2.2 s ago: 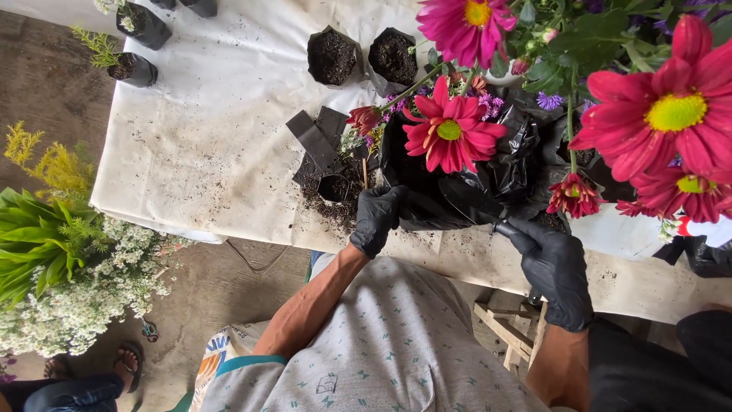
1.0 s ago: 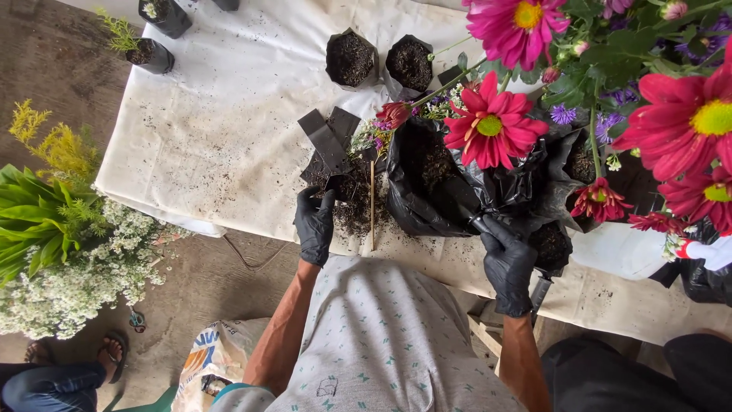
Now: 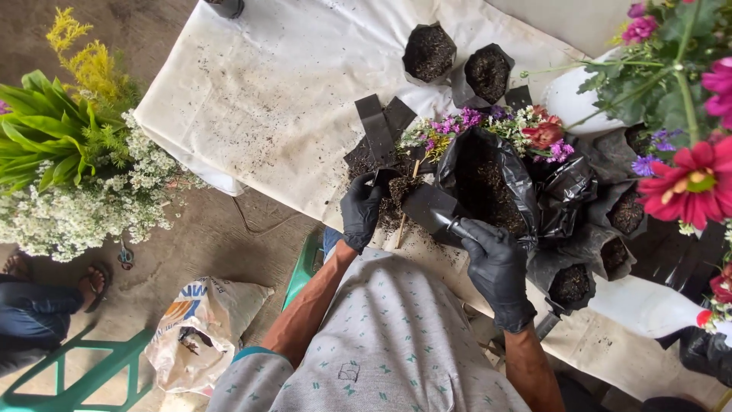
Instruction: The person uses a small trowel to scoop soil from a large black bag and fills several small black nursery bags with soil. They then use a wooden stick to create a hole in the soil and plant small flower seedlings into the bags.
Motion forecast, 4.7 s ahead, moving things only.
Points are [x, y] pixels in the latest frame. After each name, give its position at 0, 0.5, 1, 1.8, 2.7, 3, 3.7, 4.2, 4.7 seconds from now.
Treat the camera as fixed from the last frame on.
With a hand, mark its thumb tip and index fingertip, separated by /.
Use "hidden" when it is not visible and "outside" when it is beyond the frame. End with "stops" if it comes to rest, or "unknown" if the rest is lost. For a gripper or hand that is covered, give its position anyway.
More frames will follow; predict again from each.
small black hand trowel: [436, 213] [426, 200] [428, 200] [495, 224] [471, 223] [434, 209] [497, 204] stops
thin wooden stick: [405, 212] [405, 212] [405, 212] [405, 212] [405, 212] [405, 212] [405, 212] [405, 212] [411, 187]
right hand: [464, 237]/[460, 222] [444, 223]/[437, 208] [448, 229]/[436, 216] [517, 253]/[518, 241] [501, 256]/[506, 243] [461, 234]/[456, 221] [513, 244]/[519, 233] [473, 226]/[474, 221] [405, 204]/[412, 187]

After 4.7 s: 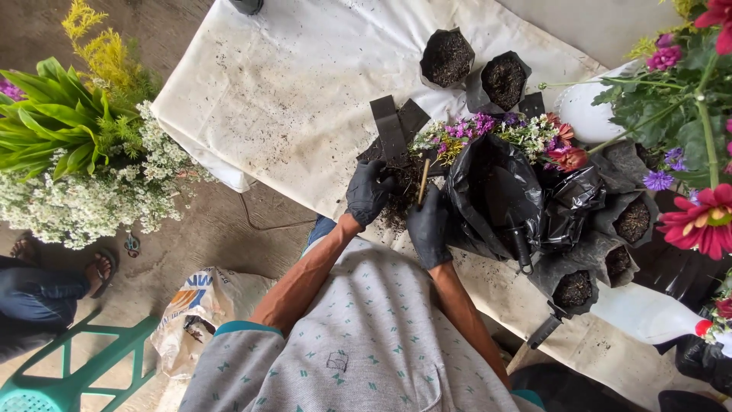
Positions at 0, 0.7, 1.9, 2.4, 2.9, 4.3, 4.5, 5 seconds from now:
thin wooden stick: [422, 189] [415, 184] [398, 188] [406, 188] [403, 186] [407, 189] [412, 187] [413, 189]
right hand: [415, 206]/[423, 189] [406, 177]/[409, 173] [386, 184]/[390, 177] [395, 184]/[399, 177] [393, 183]/[396, 176] [396, 183]/[400, 177] [403, 179]/[407, 174] [403, 180]/[407, 177]

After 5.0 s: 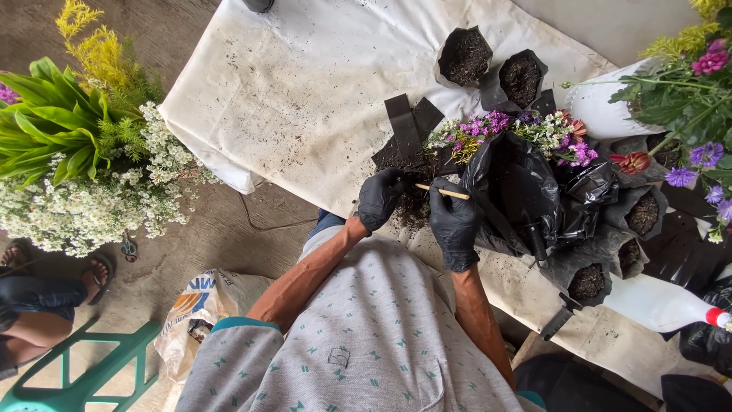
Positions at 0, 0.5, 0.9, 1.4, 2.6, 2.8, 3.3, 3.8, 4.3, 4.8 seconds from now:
thin wooden stick: [441, 191] [438, 189] [434, 188] [487, 216] [435, 199] [441, 197] [449, 218] stops
magenta flower sprig: [475, 127] [475, 127] [475, 127] [475, 127] [475, 127] [492, 124] [485, 157] [458, 179] [431, 183] [433, 188]
left hand: [409, 183]/[407, 173] [409, 182]/[409, 175] [405, 182]/[406, 175] [399, 161]/[397, 159] [450, 152]/[448, 151] [446, 157]/[444, 155] [438, 179]/[438, 174] [422, 169]/[426, 160] [427, 184]/[430, 162] [427, 192]/[430, 182]
right hand: [431, 183]/[435, 180] [428, 183]/[434, 175] [424, 184]/[428, 177] [477, 205]/[481, 198] [432, 214]/[440, 202] [427, 209]/[435, 198] [459, 166]/[487, 151] [457, 183]/[469, 176] [424, 186]/[429, 182] [426, 190]/[438, 176]

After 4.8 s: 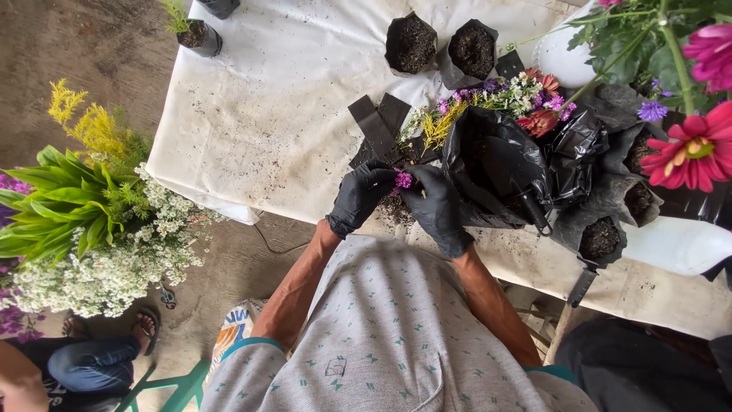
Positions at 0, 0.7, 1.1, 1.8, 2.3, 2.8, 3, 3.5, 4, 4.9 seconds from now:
small black hand trowel: [516, 185] [514, 176] [504, 170] [503, 191] [511, 195] [462, 197] [447, 191] [447, 187] [443, 200] [442, 188]
left hand: [400, 184]/[400, 174] [393, 187]/[395, 180] [391, 185]/[392, 179] [387, 183]/[386, 178] [387, 186]/[385, 179] [386, 188]/[384, 181] [386, 189]/[383, 182] [388, 187]/[387, 179] [393, 178]/[391, 171] [395, 183]/[394, 176]
right hand: [398, 183]/[405, 166] [526, 208]/[536, 191] [519, 206]/[525, 189] [528, 207]/[548, 197] [521, 225]/[535, 206] [482, 218]/[480, 199] [470, 212]/[467, 194] [471, 204]/[461, 186] [464, 225]/[459, 211] [470, 204]/[462, 190]

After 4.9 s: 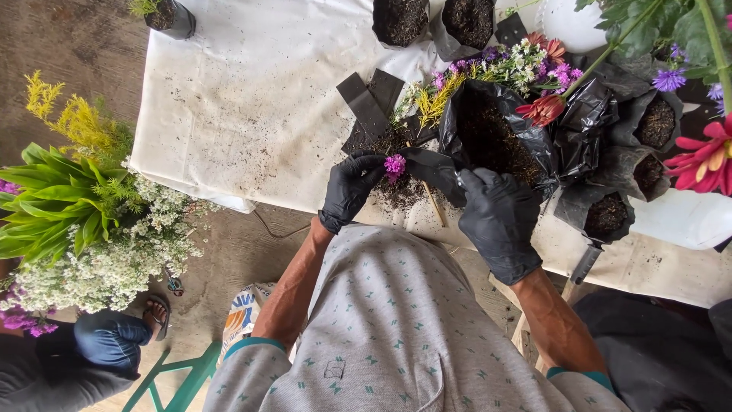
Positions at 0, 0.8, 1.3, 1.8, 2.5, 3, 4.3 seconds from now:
small black hand trowel: [438, 172] [420, 194] [427, 204] [522, 178] [522, 172] [452, 194] [462, 179]
right hand: [469, 188]/[460, 173] [438, 222]/[444, 219] [454, 229]/[455, 221] [534, 204]/[538, 190] [536, 206]/[549, 192] [476, 222]/[484, 209] [492, 204]/[487, 196]

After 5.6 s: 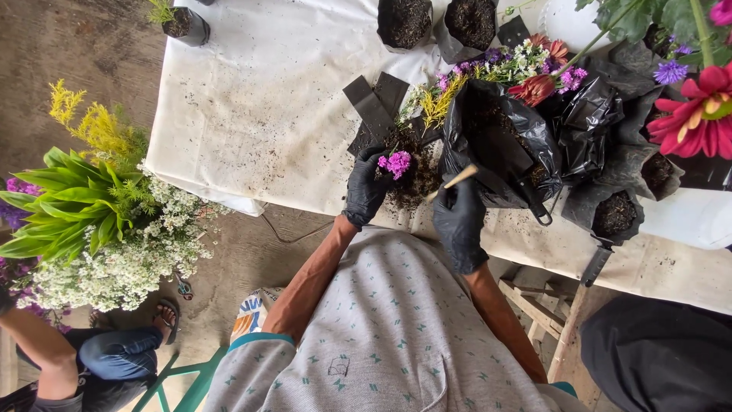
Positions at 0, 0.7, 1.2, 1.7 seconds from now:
thin wooden stick: [451, 183] [444, 174] [449, 176] [439, 168]
right hand: [439, 185]/[442, 175] [429, 164]/[430, 166] [434, 164]/[435, 168] [427, 167]/[431, 152]

